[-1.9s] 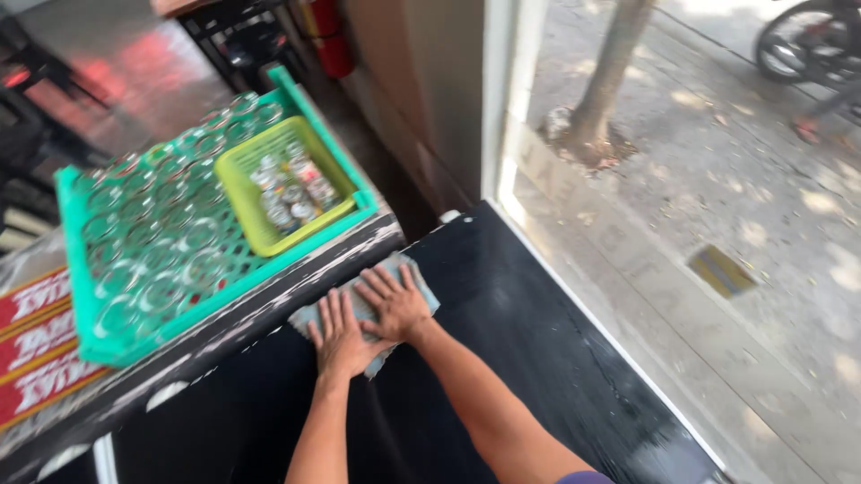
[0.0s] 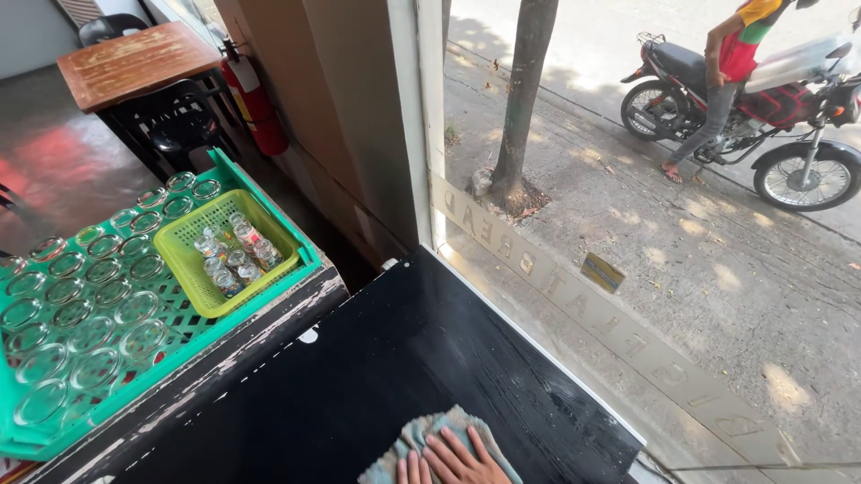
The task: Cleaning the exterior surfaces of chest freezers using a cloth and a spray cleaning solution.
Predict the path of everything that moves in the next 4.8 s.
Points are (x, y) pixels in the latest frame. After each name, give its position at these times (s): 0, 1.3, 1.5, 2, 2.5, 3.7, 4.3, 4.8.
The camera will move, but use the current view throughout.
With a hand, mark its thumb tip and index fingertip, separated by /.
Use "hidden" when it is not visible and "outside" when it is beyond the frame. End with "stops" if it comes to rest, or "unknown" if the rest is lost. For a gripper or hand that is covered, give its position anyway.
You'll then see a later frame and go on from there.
blue-grey striped cleaning cloth: (441, 457) (412, 363) (435, 394) (501, 481) (468, 409) (411, 282) (490, 364) (560, 441)
left hand: (436, 473)/(415, 440) (436, 415)/(388, 352) (461, 449)/(411, 381) outside/(477, 462) (493, 462)/(449, 381) (438, 312)/(393, 277) (522, 409)/(472, 354) outside/(544, 429)
right hand: (437, 477)/(424, 452) (406, 389)/(406, 347) (429, 420)/(429, 375) outside/(496, 464) (460, 425)/(459, 375) (411, 300)/(408, 263) (486, 385)/(486, 343) (552, 463)/(562, 415)

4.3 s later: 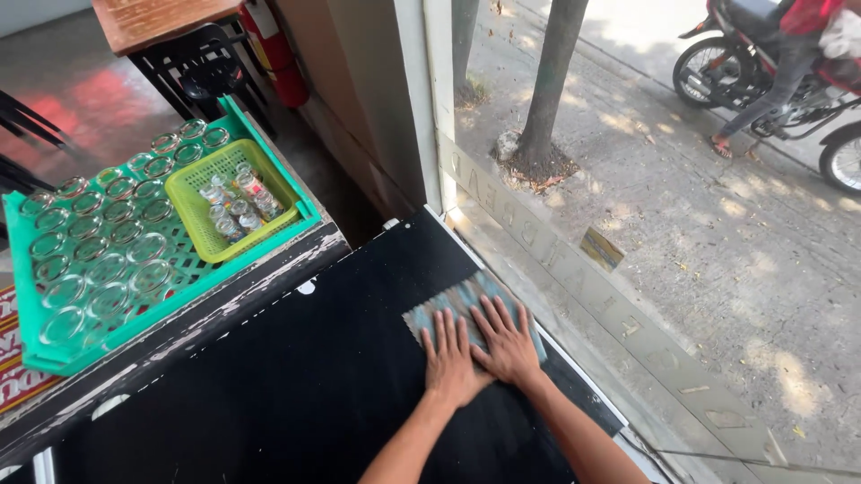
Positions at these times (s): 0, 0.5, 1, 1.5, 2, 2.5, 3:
blue-grey striped cleaning cloth: (475, 327) (534, 405) (505, 446) outside outside outside outside
left hand: (500, 372)/(457, 316) (555, 463)/(518, 393) outside/(492, 453) outside outside outside unknown
right hand: (469, 346)/(474, 306) (524, 424)/(540, 382) (493, 483)/(505, 436) outside outside outside outside

